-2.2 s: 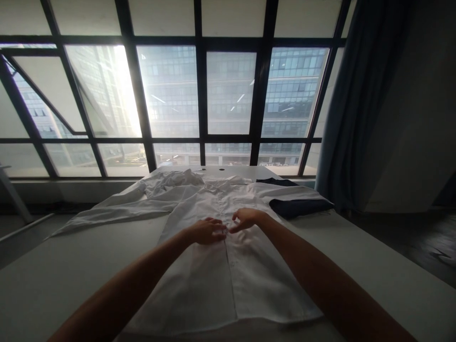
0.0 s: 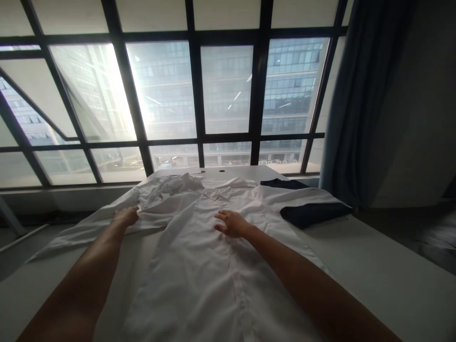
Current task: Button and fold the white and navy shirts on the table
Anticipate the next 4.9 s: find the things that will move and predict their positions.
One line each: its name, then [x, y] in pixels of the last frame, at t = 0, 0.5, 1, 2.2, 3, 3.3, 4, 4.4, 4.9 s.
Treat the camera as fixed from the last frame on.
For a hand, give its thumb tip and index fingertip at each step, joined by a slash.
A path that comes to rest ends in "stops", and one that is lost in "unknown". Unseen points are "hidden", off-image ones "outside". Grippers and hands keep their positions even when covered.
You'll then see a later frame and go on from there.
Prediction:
white button-up shirt: [222, 245] [225, 245] [225, 253] [226, 253] [224, 250] [227, 257] [230, 260] [224, 240] [225, 238]
right hand: [215, 226]/[215, 216] [219, 226]/[220, 218] [220, 226]/[221, 220] [232, 246]/[243, 249] [235, 256]/[245, 252] [241, 243]/[257, 250] [305, 302]/[304, 281] [227, 235]/[232, 228] [227, 235]/[230, 228]

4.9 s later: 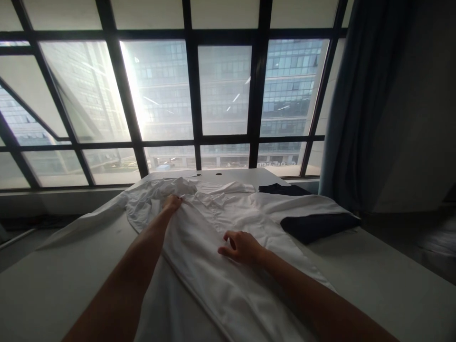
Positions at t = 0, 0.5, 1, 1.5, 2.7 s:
white button-up shirt: [219, 251] [219, 252] [221, 252] [221, 265] [219, 270]
left hand: [182, 200]/[181, 203] [187, 199]/[184, 203] [192, 203]/[187, 199] [190, 232]/[183, 220] [203, 225]/[201, 214]
right hand: [219, 253]/[224, 243] [222, 249]/[218, 245] [219, 253]/[216, 237] [208, 299]/[201, 256] [211, 277]/[207, 239]

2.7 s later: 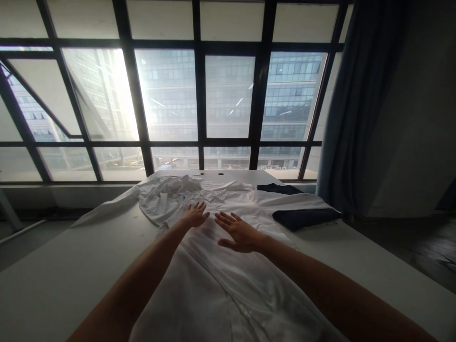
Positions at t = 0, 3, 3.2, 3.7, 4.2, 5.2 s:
white button-up shirt: [221, 249] [219, 239] [218, 245] [218, 258] stops
right hand: [216, 247]/[212, 222] [236, 234]/[239, 228] [235, 228]/[230, 223] [241, 235]/[232, 226] [250, 237]/[237, 232] [236, 231]/[235, 219]

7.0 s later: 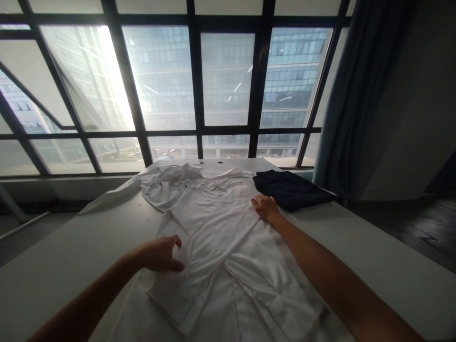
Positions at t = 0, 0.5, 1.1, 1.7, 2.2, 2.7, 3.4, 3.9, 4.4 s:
white button-up shirt: [221, 233] [219, 232] [219, 223] [219, 219] [220, 222] [219, 220] [220, 220] [219, 224] [220, 229]
left hand: [182, 266]/[179, 250] [177, 277]/[165, 279] [199, 204]/[196, 198] [200, 193]/[197, 189] [203, 191]/[200, 187] [206, 184]/[206, 181] [209, 183]/[209, 185] [210, 186]/[206, 182] [217, 188]/[214, 184]
right hand: [252, 199]/[252, 199] [252, 201]/[252, 200] [235, 191]/[239, 185] [229, 190]/[235, 185] [230, 187]/[237, 183] [225, 183]/[226, 179] [223, 182]/[224, 181] stops

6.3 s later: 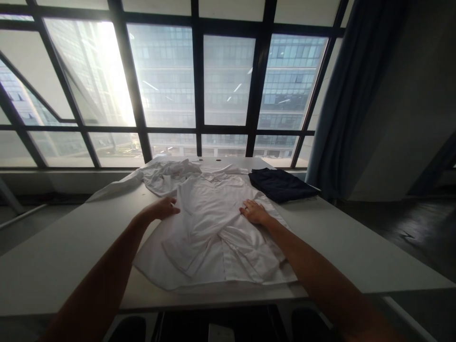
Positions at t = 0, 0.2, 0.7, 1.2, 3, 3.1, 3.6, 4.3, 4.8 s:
white button-up shirt: [217, 220] [225, 219] [230, 220] [230, 221] [226, 216] [225, 215] [230, 211] [236, 219] [233, 220]
left hand: [185, 212]/[184, 209] [203, 217]/[204, 209] [220, 224]/[220, 219] [215, 224]/[215, 211] [210, 191]/[213, 190] [210, 190]/[213, 188] [208, 180]/[206, 177] [217, 221]/[219, 212] [216, 222]/[218, 212]
right hand: [240, 208]/[243, 202] [240, 208]/[243, 202] [241, 209]/[243, 202] [227, 211]/[225, 203] [205, 203]/[206, 196] [204, 205]/[205, 198] [206, 205]/[207, 197] [254, 199]/[262, 194] [257, 194]/[258, 195]

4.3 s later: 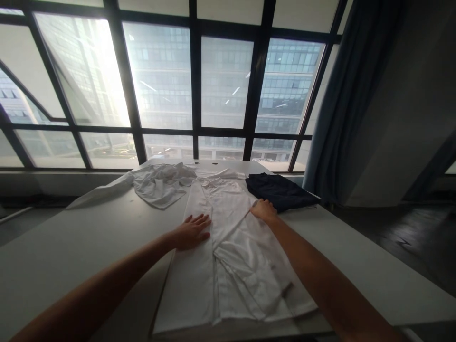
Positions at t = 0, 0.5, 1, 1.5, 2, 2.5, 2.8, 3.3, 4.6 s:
white button-up shirt: [232, 230] [228, 231] [215, 231] [216, 235] [212, 238] [215, 236] [216, 239] [213, 234] [214, 211]
left hand: [210, 235]/[212, 223] [209, 235]/[212, 223] [209, 235]/[212, 222] [209, 235]/[212, 223] [210, 229]/[213, 226] [236, 257]/[233, 237] [234, 258]/[236, 249] [242, 268]/[243, 251] [228, 247]/[239, 234]
right hand: [251, 208]/[259, 202] [254, 203]/[255, 204] [215, 218]/[213, 219] [217, 225]/[233, 226] [216, 260]/[227, 255] [257, 289]/[256, 272] [246, 257]/[249, 250] [224, 228]/[221, 216] [222, 184]/[224, 181]

